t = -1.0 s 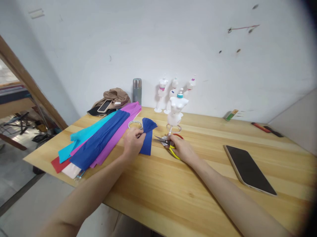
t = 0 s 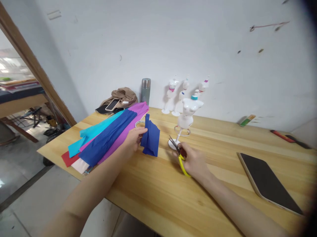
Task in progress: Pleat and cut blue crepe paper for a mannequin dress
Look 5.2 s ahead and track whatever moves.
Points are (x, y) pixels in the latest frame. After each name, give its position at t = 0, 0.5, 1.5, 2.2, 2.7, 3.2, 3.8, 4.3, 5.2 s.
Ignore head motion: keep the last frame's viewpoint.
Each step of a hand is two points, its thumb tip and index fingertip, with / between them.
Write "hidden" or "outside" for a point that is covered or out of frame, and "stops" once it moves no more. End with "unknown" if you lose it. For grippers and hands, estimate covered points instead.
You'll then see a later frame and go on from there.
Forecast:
pleated blue crepe paper piece: (151, 136) (152, 136) (152, 137) (154, 139) (154, 140) (152, 138) (150, 138) (152, 138) (174, 118)
red and yellow handled scissors: (180, 155) (170, 178) (171, 178) (171, 177) (170, 177) (170, 176) (170, 175) (168, 179) (167, 177)
left hand: (149, 130)/(148, 131) (151, 130)/(153, 131) (154, 130)/(154, 133) (155, 130)/(154, 132) (155, 130)/(154, 133) (153, 128)/(155, 130) (152, 126)/(152, 129) (155, 129)/(152, 130) (177, 123)/(179, 124)
right hand: (173, 152)/(177, 151) (166, 172)/(158, 174) (164, 169)/(157, 172) stops

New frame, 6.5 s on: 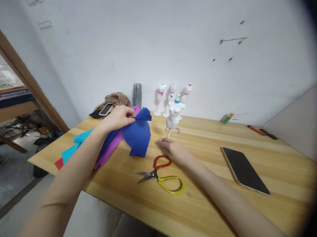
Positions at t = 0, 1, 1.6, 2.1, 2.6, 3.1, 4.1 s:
pleated blue crepe paper piece: (138, 133) (151, 143) (145, 108) (142, 116) (144, 94) (135, 100) (153, 114)
white mini mannequin with teal neck: (174, 117) (191, 115) stops
left hand: (134, 120)/(133, 122) (154, 133)/(153, 135) (157, 81)/(156, 85) (141, 99)/(142, 102) (134, 60)/(136, 59) (125, 58)/(127, 54) (154, 90)/(154, 92)
right hand: (164, 148)/(159, 147) (174, 143)/(173, 144) (174, 144)/(174, 146) unknown

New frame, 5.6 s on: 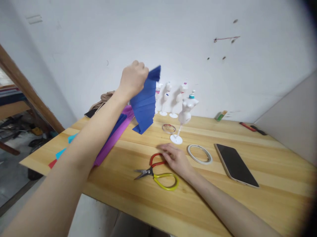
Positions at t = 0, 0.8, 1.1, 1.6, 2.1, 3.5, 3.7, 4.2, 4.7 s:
pleated blue crepe paper piece: (146, 102) (150, 136) (151, 137) (150, 135) (149, 135) (149, 135) (149, 134) stops
left hand: (142, 78)/(145, 80) (150, 150)/(149, 153) (152, 151)/(151, 154) (149, 149)/(149, 152) (149, 148)/(148, 152) (150, 149)/(151, 150) (149, 148)/(150, 147) (148, 146)/(146, 146) (146, 141)/(143, 143)
right hand: (164, 152)/(159, 149) (158, 157)/(161, 135) (159, 160)/(157, 139) (162, 153)/(159, 140) (163, 151)/(163, 148) (164, 148)/(166, 151) (165, 147)/(167, 149) (167, 144)/(168, 146) (171, 140)/(171, 141)

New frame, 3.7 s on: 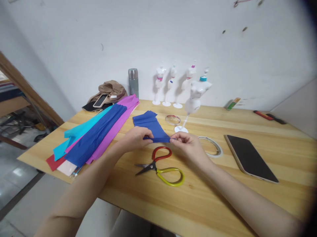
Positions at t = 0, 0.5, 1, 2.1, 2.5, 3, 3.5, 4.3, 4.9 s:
pleated blue crepe paper piece: (151, 126) (151, 126) (153, 125) (155, 125) (159, 123) (162, 123) stops
left hand: (150, 141)/(152, 141) (149, 139)/(147, 139) (147, 134)/(144, 136) (148, 127)/(145, 126) (148, 125)/(146, 122) (148, 126)/(146, 123) (148, 125)/(147, 122) (148, 124)/(147, 122) (149, 125)/(149, 118)
right hand: (169, 140)/(171, 142) (171, 137)/(172, 138) (176, 132)/(175, 133) (179, 129)/(180, 130) (182, 128)/(183, 128) (186, 127)/(190, 126) (185, 127)/(190, 127) (184, 126)/(188, 127) (186, 126)/(191, 124)

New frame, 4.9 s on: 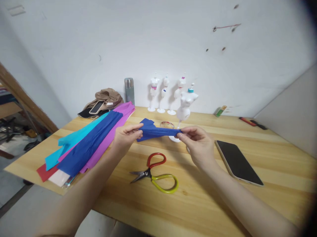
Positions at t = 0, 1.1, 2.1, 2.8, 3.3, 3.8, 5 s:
right hand: (177, 133)/(182, 131) (177, 134)/(175, 135) (176, 134)/(178, 133) (177, 134)/(175, 130) (177, 135)/(173, 133) (176, 135)/(175, 135) (176, 135)/(175, 130)

